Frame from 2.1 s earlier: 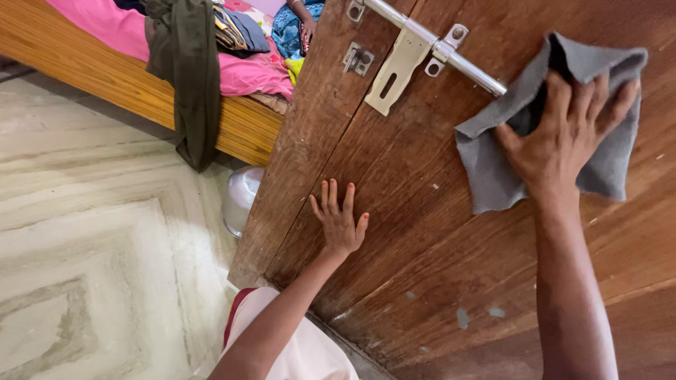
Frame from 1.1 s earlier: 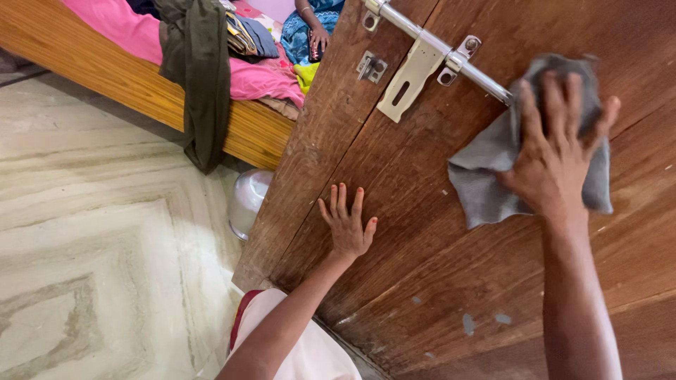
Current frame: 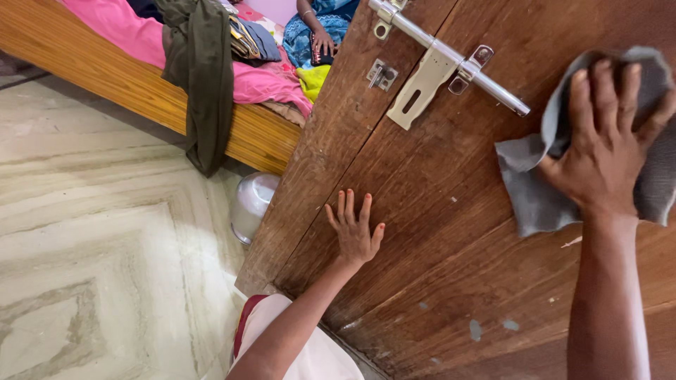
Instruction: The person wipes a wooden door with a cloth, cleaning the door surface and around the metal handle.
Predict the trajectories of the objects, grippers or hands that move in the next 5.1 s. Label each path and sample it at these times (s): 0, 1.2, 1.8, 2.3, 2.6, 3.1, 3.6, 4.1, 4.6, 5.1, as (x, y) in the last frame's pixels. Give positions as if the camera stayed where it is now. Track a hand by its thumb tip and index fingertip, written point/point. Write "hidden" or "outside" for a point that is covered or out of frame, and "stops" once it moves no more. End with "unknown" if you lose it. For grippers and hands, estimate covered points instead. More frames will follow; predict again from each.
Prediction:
grey cleaning cloth: (591, 146) (559, 131) (526, 131) (525, 135) (545, 109) (534, 112) (528, 123) (523, 116) (539, 124) (466, 194)
right hand: (526, 147)/(581, 77) (494, 142)/(555, 50) (473, 140)/(521, 72) (476, 150)/(525, 90) (489, 133)/(542, 34) (481, 135)/(530, 45) (475, 137)/(525, 55) (479, 122)/(545, 51) (489, 108)/(572, 63) (440, 207)/(461, 168)

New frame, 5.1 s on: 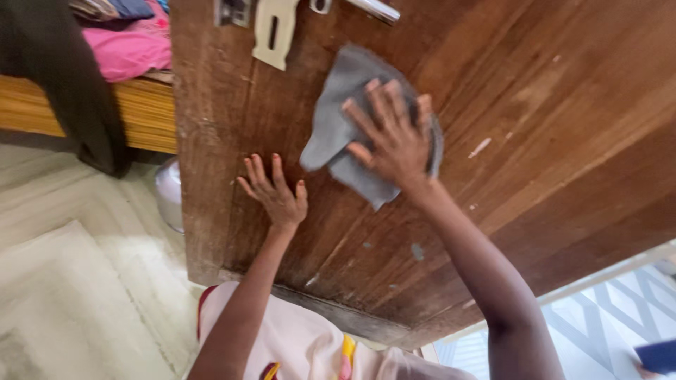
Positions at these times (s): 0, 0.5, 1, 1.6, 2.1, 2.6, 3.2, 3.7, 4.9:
grey cleaning cloth: (370, 125) (583, 208) (443, 132) (545, 153) (464, 247) (457, 246) (457, 243) (452, 238) (385, 112)
left hand: (299, 179)/(272, 155) (297, 178)/(271, 153) (297, 176)/(271, 151) (297, 176)/(270, 151) (305, 170)/(277, 146) (218, 140)/(199, 134) (212, 148)/(190, 146) (211, 148)/(191, 145) (207, 150)/(185, 148)
right hand: (349, 146)/(355, 98) (581, 198)/(640, 197) (394, 147)/(443, 108) (507, 126)/(564, 105) (456, 231)/(487, 220) (453, 229)/(484, 220) (456, 224)/(487, 215) (451, 223)/(479, 212) (352, 115)/(363, 72)

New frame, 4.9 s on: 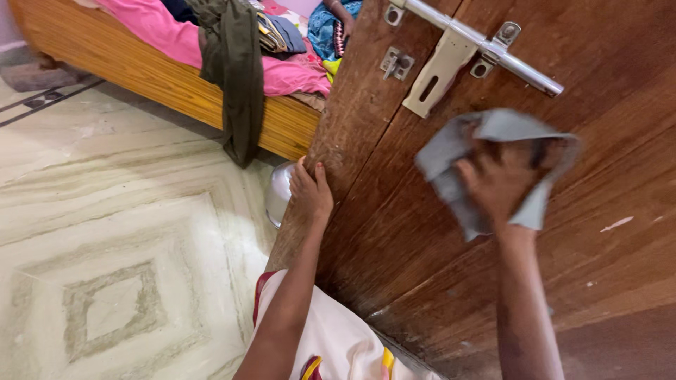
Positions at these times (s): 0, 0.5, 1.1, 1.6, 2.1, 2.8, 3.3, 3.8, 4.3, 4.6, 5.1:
grey cleaning cloth: (496, 169) (468, 189) (511, 177) (589, 128) (475, 142) (590, 148) (601, 75) (507, 142) (550, 143) (584, 146) (604, 107)
left hand: (320, 164)/(303, 158) (371, 193)/(356, 178) (556, 226)/(558, 189) (646, 158)/(674, 100) (527, 162)/(514, 105) (672, 167)/(661, 101) (668, 31)/outside (569, 145)/(545, 94) (627, 143)/(581, 95) outside outside
right hand: (462, 165)/(482, 129) (432, 178)/(447, 146) (633, 340)/outside (599, 331)/(645, 334) (621, 337)/(667, 341) (619, 335)/(667, 340) (621, 336)/(667, 340) (620, 340)/(666, 344) (633, 347)/outside (627, 340)/(675, 344) (632, 343)/outside

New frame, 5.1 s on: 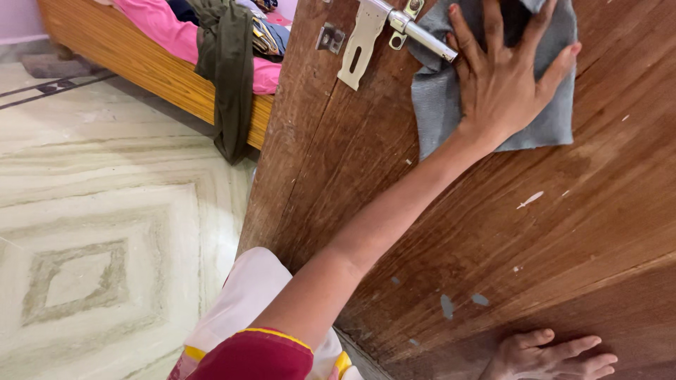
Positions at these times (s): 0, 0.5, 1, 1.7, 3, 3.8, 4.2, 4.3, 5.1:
grey cleaning cloth: (493, 74) (456, 116) (460, 92) (494, 76) (452, 46) (440, 57) (388, 127) (386, 119) (454, 56)
left hand: (580, 58)/outside (526, 125)/(522, 65) (489, 75)/(498, 27) (381, 102)/(376, 65) (267, 186)/(273, 175) (268, 185)/(281, 176) (267, 185)/(281, 179) stops
right hand: (552, 334)/(600, 341) (545, 335)/(579, 337) (460, 142)/(465, 128) (423, 91)/(474, 49) (388, 69)/outside (389, 74)/(435, 12) (349, 112)/(381, 77) (349, 113)/(378, 75) (390, 85)/(447, 5)

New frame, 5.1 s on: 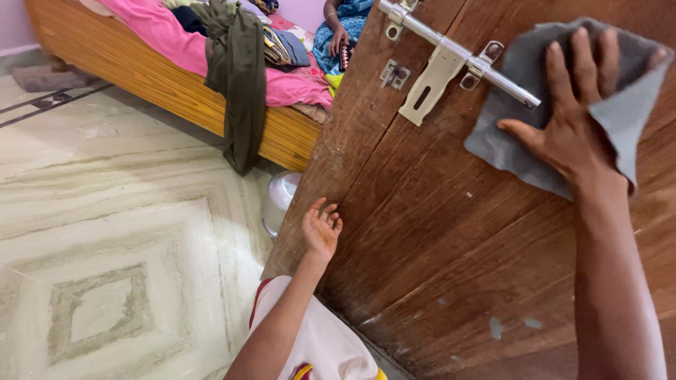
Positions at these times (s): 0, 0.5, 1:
grey cleaning cloth: (570, 106) (534, 132) (525, 181)
right hand: (499, 131)/(556, 51) (478, 122)/(573, 95) (490, 166)/(545, 132)

